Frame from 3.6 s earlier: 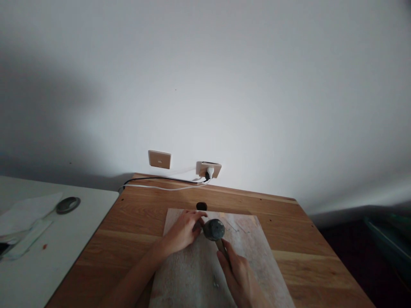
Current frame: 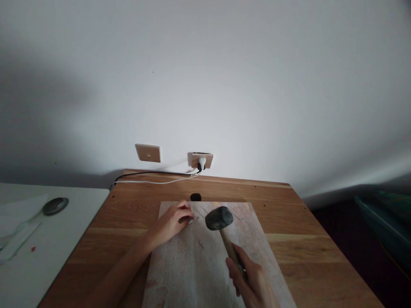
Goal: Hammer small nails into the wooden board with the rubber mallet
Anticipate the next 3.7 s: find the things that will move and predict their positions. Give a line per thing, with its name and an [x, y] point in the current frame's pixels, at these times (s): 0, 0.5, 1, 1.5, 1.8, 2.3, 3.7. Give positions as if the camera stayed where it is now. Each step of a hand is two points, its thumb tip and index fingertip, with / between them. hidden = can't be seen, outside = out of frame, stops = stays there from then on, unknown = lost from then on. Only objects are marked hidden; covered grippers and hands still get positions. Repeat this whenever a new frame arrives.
rubber mallet with wooden handle: [225, 236] [205, 227] [202, 230] [202, 231] [206, 234] [221, 244] [222, 247]
small metal nail: [201, 244] [201, 244] [201, 244] [201, 244] [201, 244] hidden [183, 218]
left hand: [187, 219]/[195, 221] [184, 221]/[196, 210] [184, 219]/[196, 206] [185, 219]/[194, 208] [183, 222]/[192, 212] [197, 248]/[202, 248] [176, 220]/[183, 222]
right hand: [228, 256]/[222, 248] [208, 246]/[205, 238] [205, 250]/[203, 241] [205, 251]/[202, 243] [209, 254]/[206, 244] [227, 266]/[222, 255] [227, 267]/[221, 256]

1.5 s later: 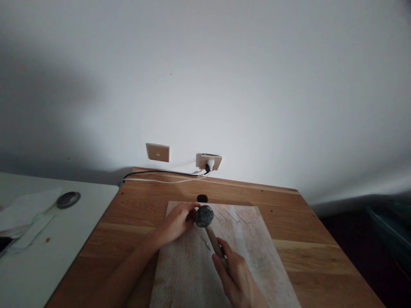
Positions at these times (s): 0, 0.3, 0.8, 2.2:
rubber mallet with wooden handle: [210, 233] [214, 236] [228, 247] [229, 250]
small metal nail: [208, 246] [208, 246] hidden [187, 220]
left hand: [192, 219]/[201, 209] [190, 222]/[199, 213] [204, 250]/[209, 249] [184, 220]/[190, 223]
right hand: [214, 253]/[210, 244] [218, 256]/[213, 246] [235, 269]/[228, 259] [235, 270]/[228, 259]

